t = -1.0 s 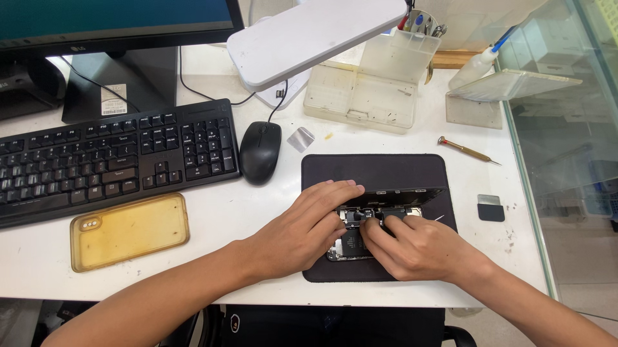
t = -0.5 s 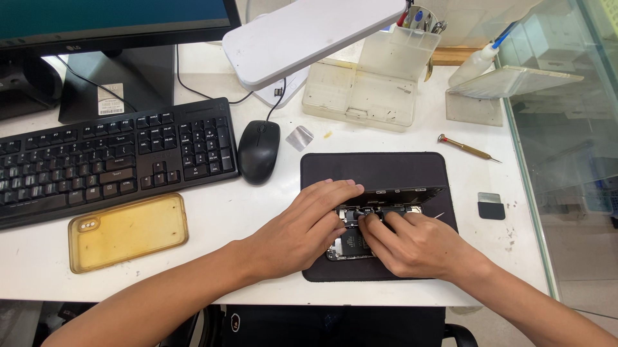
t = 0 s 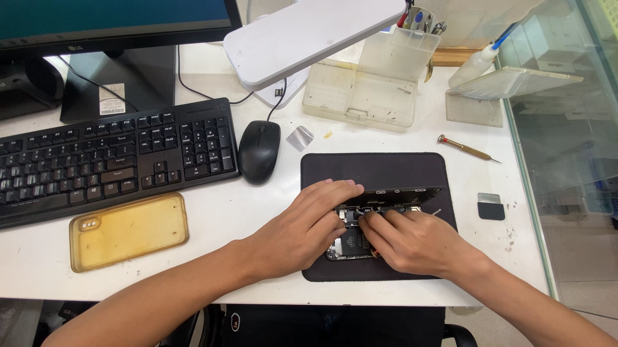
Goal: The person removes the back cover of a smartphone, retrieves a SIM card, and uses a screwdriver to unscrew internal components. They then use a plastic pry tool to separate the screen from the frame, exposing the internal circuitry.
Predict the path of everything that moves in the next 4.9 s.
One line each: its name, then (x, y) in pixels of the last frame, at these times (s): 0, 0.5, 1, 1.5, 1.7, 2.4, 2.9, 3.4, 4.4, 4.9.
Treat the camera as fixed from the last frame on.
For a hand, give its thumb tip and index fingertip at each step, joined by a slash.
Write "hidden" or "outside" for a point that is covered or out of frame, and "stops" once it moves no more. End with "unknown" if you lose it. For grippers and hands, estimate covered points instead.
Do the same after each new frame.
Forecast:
small red and gold screwdriver: (405, 234) (396, 242) (393, 244) (386, 244) (384, 246) (394, 243) (390, 238) (387, 238) (382, 237) (380, 238)
right hand: (377, 234)/(369, 217) (356, 240)/(370, 219) (356, 236)/(367, 226) (352, 238)/(356, 220) (351, 237)/(352, 222) (361, 233)/(366, 221) (363, 238)/(368, 227) (362, 238)/(370, 227) (361, 237)/(370, 223) (363, 238)/(370, 222)

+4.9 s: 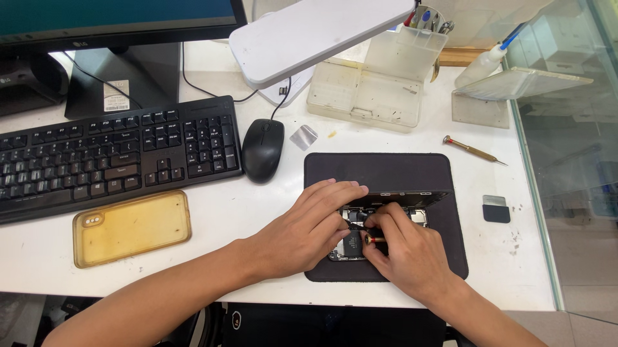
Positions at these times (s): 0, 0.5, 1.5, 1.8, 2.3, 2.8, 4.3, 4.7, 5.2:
right hand: (366, 240)/(374, 223) (367, 238)/(374, 224) (366, 240)/(374, 224) (366, 240)/(374, 224) (365, 238)/(371, 216) (366, 233)/(360, 220) (364, 234)/(360, 217) (364, 235)/(364, 222) (368, 233)/(371, 221)

